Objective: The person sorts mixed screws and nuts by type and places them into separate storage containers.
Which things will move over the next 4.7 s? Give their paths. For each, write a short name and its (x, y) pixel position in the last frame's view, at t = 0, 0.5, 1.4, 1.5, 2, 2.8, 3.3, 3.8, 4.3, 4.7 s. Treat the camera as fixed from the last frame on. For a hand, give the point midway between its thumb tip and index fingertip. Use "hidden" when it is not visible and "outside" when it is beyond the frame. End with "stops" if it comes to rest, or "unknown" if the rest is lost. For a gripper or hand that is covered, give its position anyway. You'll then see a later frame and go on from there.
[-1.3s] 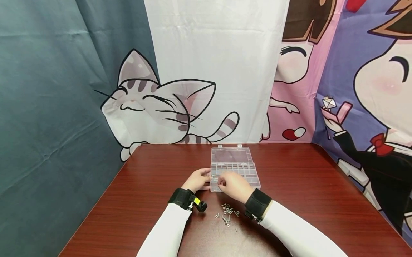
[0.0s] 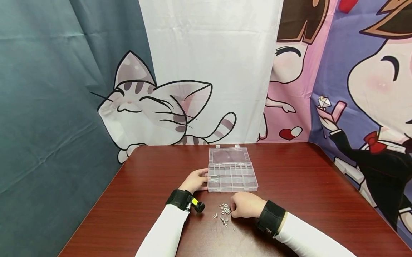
long silver screw: (232, 213) (230, 210) (215, 180) (214, 179) (213, 179) (212, 178) hidden hidden hidden hidden
right hand: (231, 214) (229, 210) (213, 183) (210, 182) (209, 185) (208, 186) (209, 186) (208, 186) (220, 206) (224, 216)

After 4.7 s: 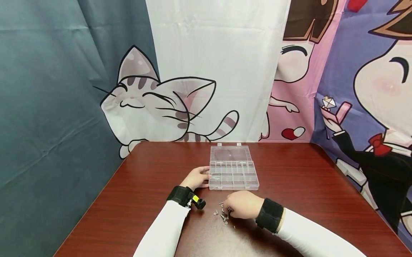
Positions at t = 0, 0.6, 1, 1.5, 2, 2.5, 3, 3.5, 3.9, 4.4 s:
long silver screw: (228, 215) (227, 205) (226, 199) (225, 191) (214, 177) (213, 176) (213, 176) hidden hidden hidden
right hand: (225, 214) (229, 217) (226, 212) (220, 192) (210, 180) (209, 182) (210, 183) (209, 183) (210, 182) (215, 199)

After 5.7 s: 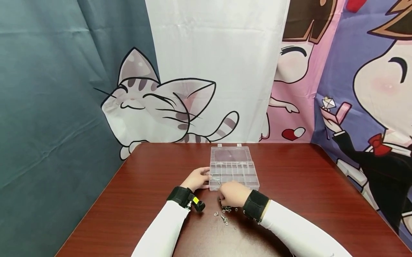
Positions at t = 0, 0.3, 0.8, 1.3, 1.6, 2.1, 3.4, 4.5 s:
long silver screw: (220, 201) (219, 198) (218, 182) (213, 178) (213, 178) (213, 178) hidden hidden
right hand: (218, 201) (217, 199) (213, 184) (207, 181) (208, 184) (210, 184) (216, 189) (227, 214)

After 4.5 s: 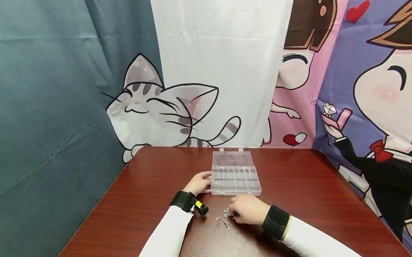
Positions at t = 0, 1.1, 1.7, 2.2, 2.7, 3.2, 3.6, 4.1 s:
short silver bolt: (232, 216) (231, 190) (228, 175) (227, 175) hidden hidden hidden hidden
right hand: (230, 218) (226, 193) (223, 177) (223, 178) (223, 178) (221, 175) (215, 189) (219, 220)

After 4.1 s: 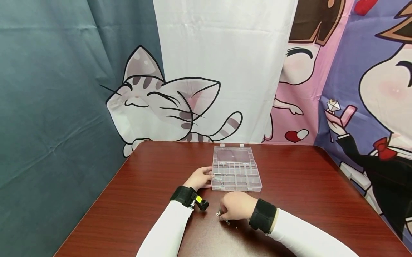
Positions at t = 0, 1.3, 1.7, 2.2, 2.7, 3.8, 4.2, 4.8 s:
thick silver bolt: hidden (223, 207) (225, 190) (229, 171) (228, 173) stops
right hand: (219, 216) (221, 209) (220, 191) (224, 173) (224, 174) (224, 174) (221, 180) (221, 215)

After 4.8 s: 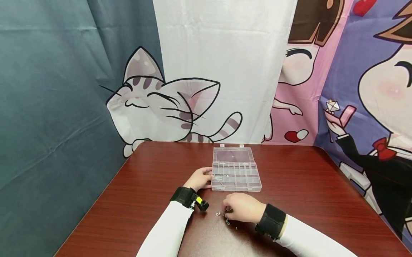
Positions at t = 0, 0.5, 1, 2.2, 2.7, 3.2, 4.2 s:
short silver bolt: (227, 221) (226, 220) (226, 219) (230, 179) (229, 171) (228, 173) hidden
right hand: (221, 215) (221, 221) (223, 220) (225, 181) (226, 172) stops

